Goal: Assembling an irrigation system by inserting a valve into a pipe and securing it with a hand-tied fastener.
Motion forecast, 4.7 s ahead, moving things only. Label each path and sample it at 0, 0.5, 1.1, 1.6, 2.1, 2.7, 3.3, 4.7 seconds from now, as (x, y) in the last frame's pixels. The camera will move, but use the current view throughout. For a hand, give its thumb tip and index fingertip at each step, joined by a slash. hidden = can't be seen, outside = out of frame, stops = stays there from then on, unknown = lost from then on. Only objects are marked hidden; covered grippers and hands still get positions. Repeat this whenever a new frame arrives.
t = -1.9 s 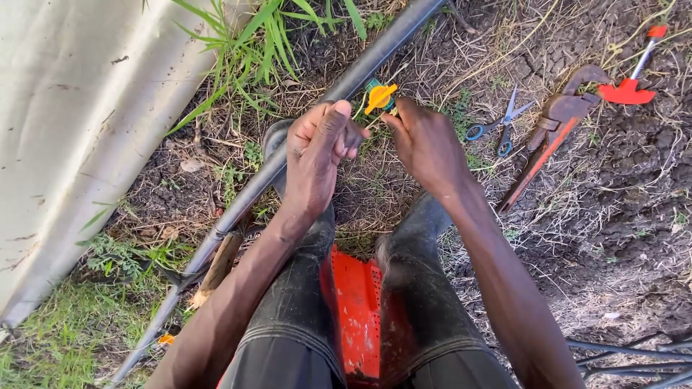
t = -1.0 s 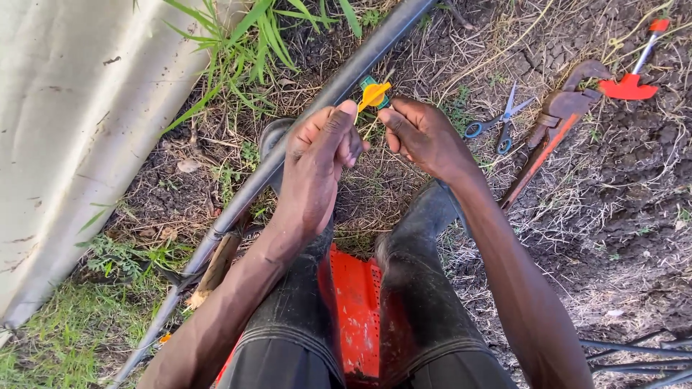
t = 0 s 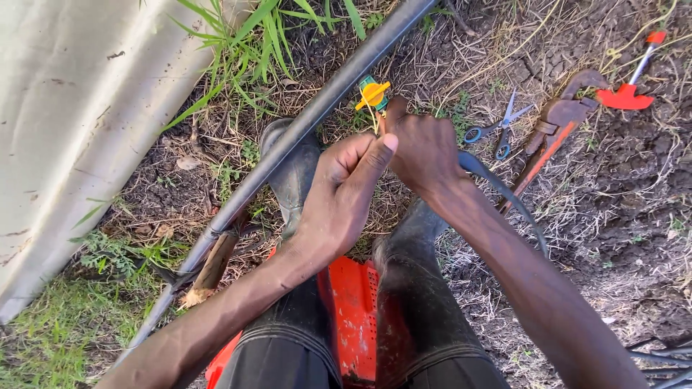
pale yellow string: (375, 122) (382, 128) (396, 135) (403, 134) (474, 80) (530, 37) (507, 64) (426, 73)
flat black drip hose: (500, 186) (493, 200) (504, 200) (510, 198) (494, 194) (509, 255) (416, 134) (437, 155)
left hand: (394, 137)/(366, 185) (398, 143)/(371, 193) (405, 154)/(383, 205) (406, 147)/(392, 200) (504, 53)/(452, 100) outside/(523, 23) outside/(533, 3) (402, 101)/(413, 102)
right hand: (383, 132)/(397, 116) (372, 127)/(392, 115) (380, 124)/(393, 112) (380, 124)/(392, 116) (382, 123)/(392, 146) (380, 122)/(389, 134) (426, 78)/(413, 60) outside/(462, 5)

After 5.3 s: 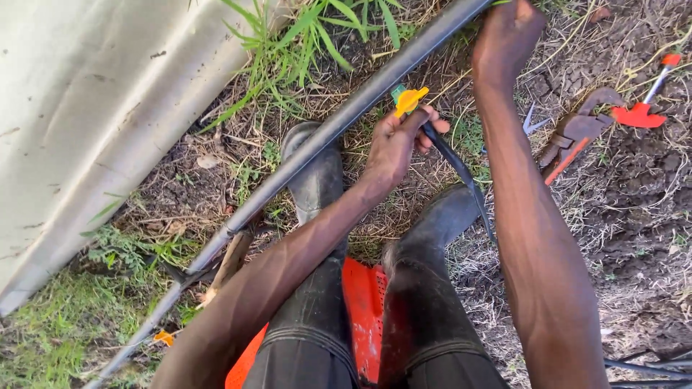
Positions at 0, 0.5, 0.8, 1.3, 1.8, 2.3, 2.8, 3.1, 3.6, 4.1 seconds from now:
pale yellow string: (456, 82) (507, 61) (492, 67) (454, 52) (448, 49) (405, 121) (393, 133) stops
flat black drip hose: (463, 171) (468, 176) (454, 160) (455, 157) (450, 158) (478, 197) (476, 205) (473, 189) (483, 194) (478, 197)
left hand: (430, 109)/(439, 117) (428, 110)/(440, 114) (425, 115)/(433, 124) (409, 128)/(405, 99) (408, 117)/(415, 107) (399, 131)/(402, 136) (376, 150)/(374, 164) stops
right hand: (503, 3)/(491, 20) (524, 68)/(512, 66) (436, 96)/(427, 106) (417, 79)/(416, 99) (412, 77)/(411, 94) (430, 118)/(417, 146) (423, 136)/(416, 133) (424, 116)/(404, 137) (419, 126)/(411, 144) (420, 129)/(407, 142)

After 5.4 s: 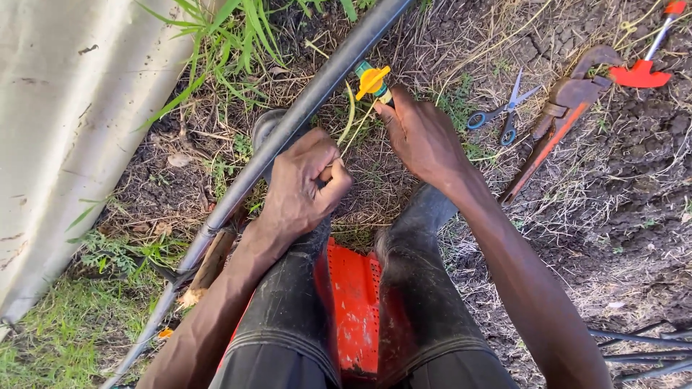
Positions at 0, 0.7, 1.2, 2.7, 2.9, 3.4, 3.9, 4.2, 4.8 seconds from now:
pale yellow string: (348, 124) (387, 136) (383, 136) (446, 196) (465, 160) (575, 50) (504, 68) (498, 72) (592, 8)
flat black drip hose: hidden (464, 202) (446, 182) hidden hidden hidden (543, 254) (563, 285) (542, 254)
left hand: (340, 162)/(334, 181) (340, 111)/(333, 167) (338, 107)/(329, 163) (406, 155)/(380, 215) (406, 113)/(376, 174) outside/(519, 35) (519, 16)/(502, 41) (516, 12)/(503, 33) (546, 43)/(499, 81)
right hand: (388, 112)/(388, 113) (388, 103)/(381, 116) (381, 102)/(380, 125) (383, 97)/(376, 110) (386, 99)/(389, 112) (402, 121)/(408, 139) (393, 112)/(391, 110) (398, 91)/(388, 107) (404, 90)/(396, 95)

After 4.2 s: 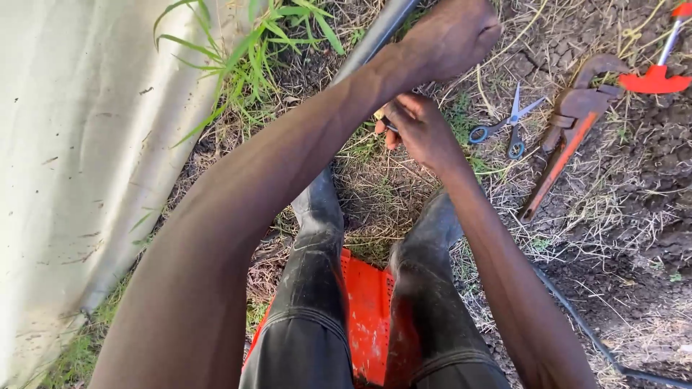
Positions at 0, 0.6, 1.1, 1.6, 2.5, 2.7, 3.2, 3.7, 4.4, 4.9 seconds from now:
pale yellow string: (479, 81) (477, 15) (401, 37) (389, 55) (298, 102) (228, 76) (230, 46) (308, 81) (466, 65) (474, 67)
flat black drip hose: (551, 287) (533, 257) (412, 138) (417, 145) (440, 185) (436, 183) (446, 188) (444, 201) (595, 316) (512, 233)
left hand: (493, 26)/(480, 46) (436, 46)/(426, 82) (367, 114)/(368, 103) (371, 112)/(379, 106) (340, 142)/(340, 161) (327, 126)/(321, 156) (299, 91)/(312, 133) (333, 93)/(361, 115) (370, 106)/(366, 160) (442, 27)/(411, 56)
right hand: (380, 103)/(377, 118) (391, 103)/(384, 107) (382, 95)/(378, 102) (374, 103)/(369, 109) (378, 119)/(373, 126) (374, 119)/(369, 131) (376, 125)/(366, 131) (365, 109)/(383, 132) (374, 107)/(370, 121) (394, 129)/(401, 140)

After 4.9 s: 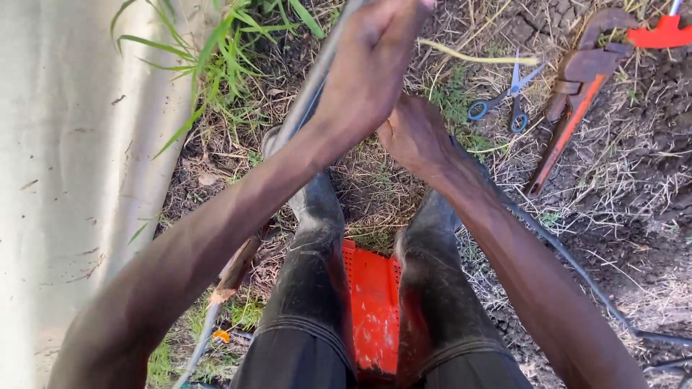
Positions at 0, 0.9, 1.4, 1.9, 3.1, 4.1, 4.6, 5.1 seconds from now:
pale yellow string: (460, 56) (456, 62) (466, 64) hidden (375, 38) (286, 110) (309, 105) (360, 125)
flat black drip hose: (519, 214) (504, 203) (569, 276) (558, 263) (407, 125) (415, 142) (433, 167) (452, 194)
left hand: (423, 2)/(391, 40) (448, 12)/(437, 37) (460, 14)/(450, 36) unknown
right hand: (385, 116)/(394, 127) (365, 110)/(372, 95) (366, 90)/(367, 106) (363, 96)/(361, 103) (364, 86)/(356, 86) (362, 90)/(353, 95) (352, 103)/(371, 126) (353, 101)/(346, 99)

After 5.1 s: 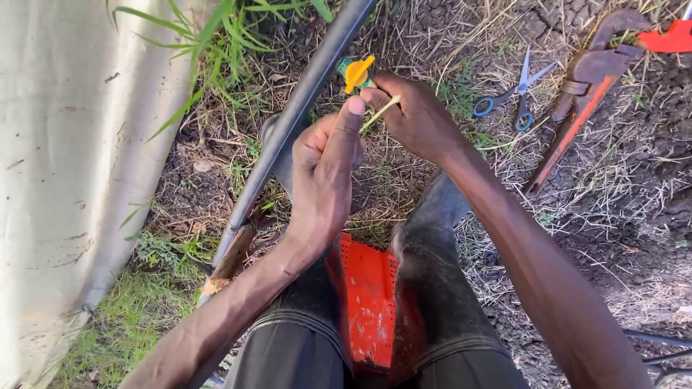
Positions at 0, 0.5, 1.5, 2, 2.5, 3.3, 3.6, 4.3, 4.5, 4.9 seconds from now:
pale yellow string: (376, 116) (344, 97) (366, 81) hidden hidden (371, 20) (398, 19) (391, 68) (389, 74) (387, 63)
flat black drip hose: (460, 192) (457, 176) (494, 187) (507, 218) (532, 246) (439, 148) (416, 124) (423, 126) (422, 123) (404, 106)
left hand: (354, 108)/(341, 164) (316, 92)/(314, 158) (340, 80)/(334, 144) unknown
right hand: (364, 90)/(355, 88) (379, 88)/(369, 104) (365, 100)/(376, 96) (386, 116)/(394, 131) (409, 67)/(403, 103) (358, 39)/(371, 102) (384, 37)/(391, 96) outside/(432, 50) outside/(436, 28) outside/(418, 7)

